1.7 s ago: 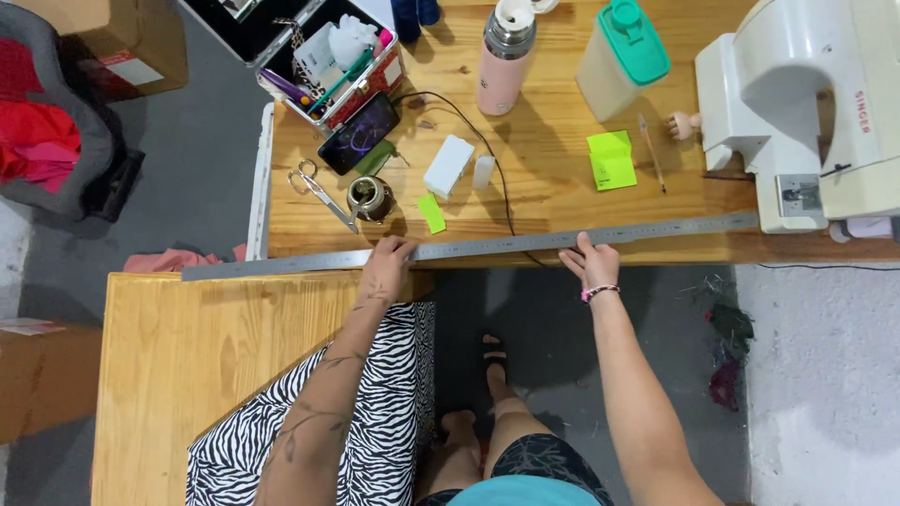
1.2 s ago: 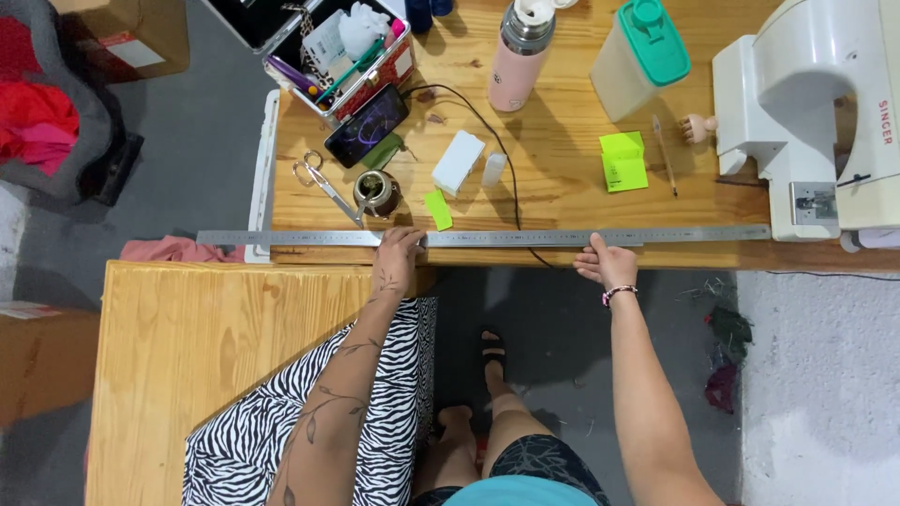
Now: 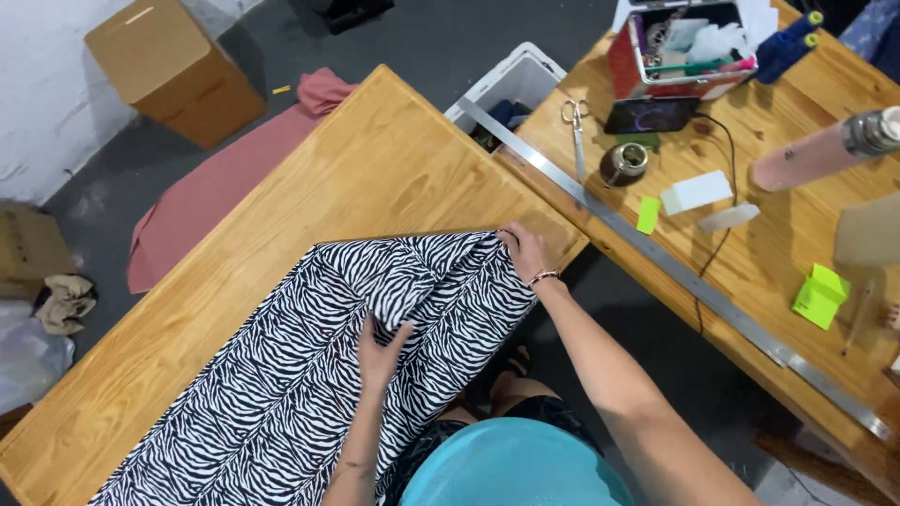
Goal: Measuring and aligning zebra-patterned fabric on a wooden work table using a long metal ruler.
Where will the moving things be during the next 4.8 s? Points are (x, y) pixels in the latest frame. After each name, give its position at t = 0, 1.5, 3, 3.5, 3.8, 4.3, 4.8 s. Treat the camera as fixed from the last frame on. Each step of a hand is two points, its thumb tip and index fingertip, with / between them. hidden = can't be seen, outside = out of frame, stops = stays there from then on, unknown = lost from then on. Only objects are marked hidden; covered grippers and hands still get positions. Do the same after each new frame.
zebra-patterned fabric: (288, 408) (346, 420) (326, 497) outside outside outside outside
dark mate cup with metal rim and straw: (624, 163) (646, 161) (720, 140) stops
left hand: (414, 320)/(370, 314) (449, 310)/(451, 315) (461, 313)/(444, 312) (481, 322)/(457, 319) (463, 329)/(451, 326) outside outside
right hand: (498, 230)/(496, 232) (633, 183)/(668, 148) (509, 321)/(496, 315) (525, 340)/(506, 323) (517, 343)/(502, 321) (374, 316)/(368, 306) (256, 448)/(256, 414)

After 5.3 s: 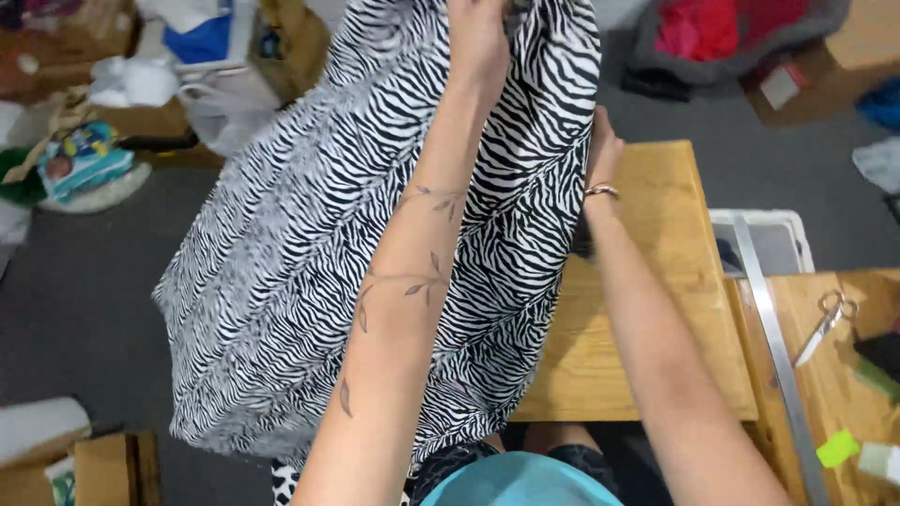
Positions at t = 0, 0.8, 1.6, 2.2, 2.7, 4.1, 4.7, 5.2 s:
zebra-patterned fabric: (366, 239) (412, 277) (438, 248) (442, 250) (465, 244) (445, 243) (447, 235) (450, 236)
right hand: (588, 125)/(586, 108) (630, 242)/(651, 232) (668, 195)/(690, 205) (678, 206)/(678, 197) (646, 214)/(646, 214) (637, 252)/(663, 258) (629, 247)/(668, 254) (649, 249)/(678, 258)

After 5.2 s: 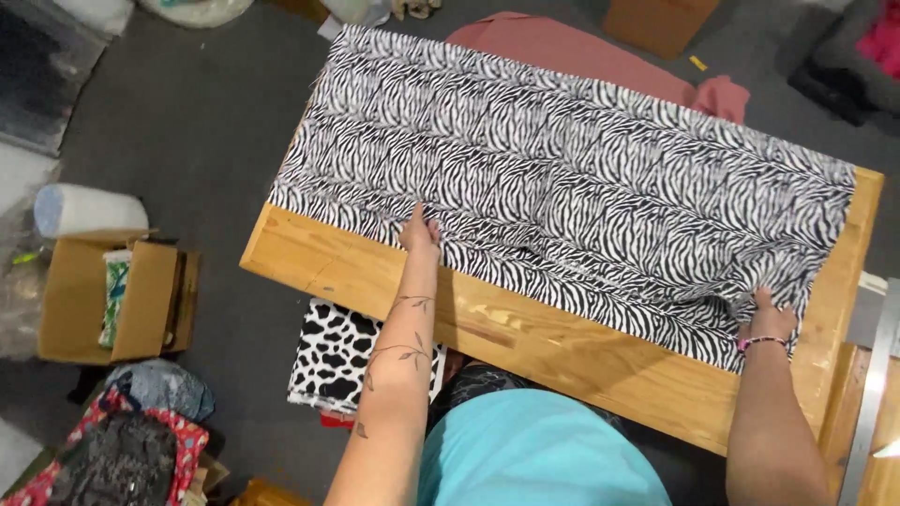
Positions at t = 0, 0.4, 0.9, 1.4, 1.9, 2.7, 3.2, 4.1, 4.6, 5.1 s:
zebra-patterned fabric: (555, 190) (554, 197) (557, 175) (616, 86) (676, 60) (543, 219) (537, 264) (543, 250) stops
left hand: (419, 205)/(422, 219) (419, 205)/(407, 213) (462, 177)/(445, 201) outside outside (372, 253)/(370, 261) (368, 323)/(361, 331) (367, 332)/(356, 337) (369, 332)/(363, 338) (369, 335)/(363, 341)
right hand: (766, 285)/(791, 307) (720, 321)/(742, 343) (655, 291)/(672, 294) outside outside (765, 391)/(747, 389) (762, 464)/(751, 458) (752, 463)/(752, 469) (718, 452)/(723, 455) (711, 452)/(716, 458)

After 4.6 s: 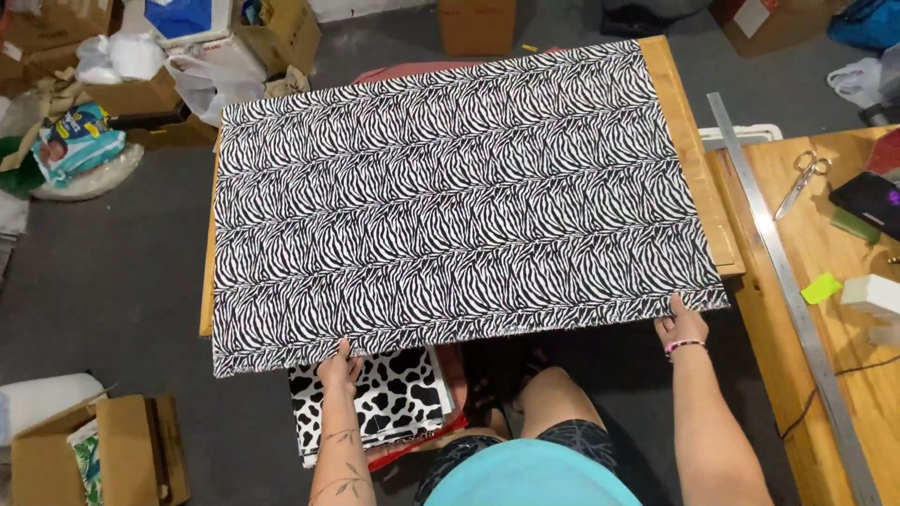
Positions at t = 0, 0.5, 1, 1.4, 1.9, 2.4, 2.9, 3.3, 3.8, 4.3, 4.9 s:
left hand: (346, 338)/(345, 351) (348, 343)/(347, 355) (348, 344)/(348, 355) (348, 342)/(347, 354) (349, 341)/(349, 353) (351, 343)/(352, 356) (351, 343)/(351, 356) (344, 338)/(346, 346) (342, 338)/(340, 357) (348, 342)/(349, 353) (387, 352)/(376, 339)
right hand: (671, 295)/(678, 298) (672, 303)/(679, 307) (671, 301)/(678, 308) (671, 301)/(678, 307) (674, 299)/(680, 305) (676, 298)/(682, 302) (676, 300)/(682, 303) (685, 293)/(688, 298) (696, 285)/(696, 289) (689, 295)/(687, 301) (645, 289)/(654, 294)

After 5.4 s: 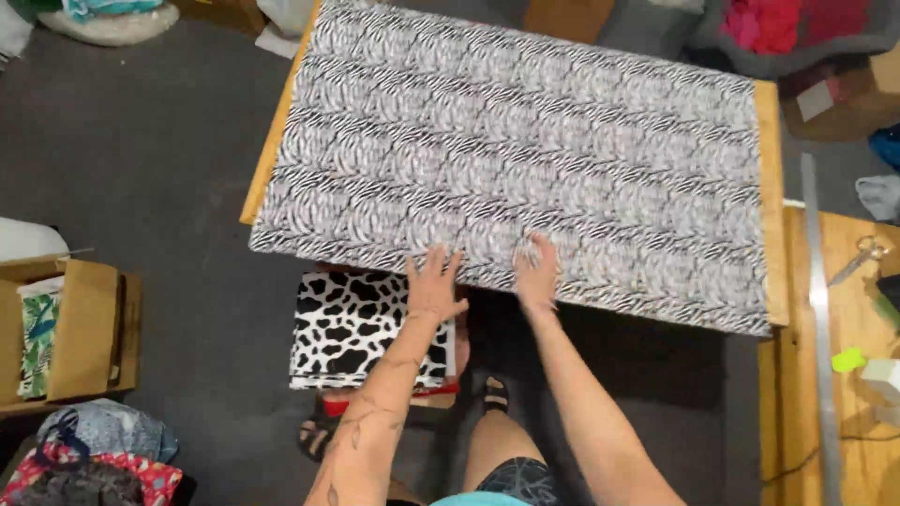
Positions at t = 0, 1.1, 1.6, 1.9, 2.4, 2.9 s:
zebra-patterned fabric: (520, 166) (455, 138) (485, 159) (479, 144) (465, 144) (495, 108)
left hand: (467, 303)/(457, 258) (147, 239)/(157, 235) unknown
right hand: (521, 256)/(534, 238) (369, 203)/(403, 222) (378, 242)/(370, 272) (357, 241)/(359, 253) (327, 221)/(326, 232) (320, 122)/(327, 128)

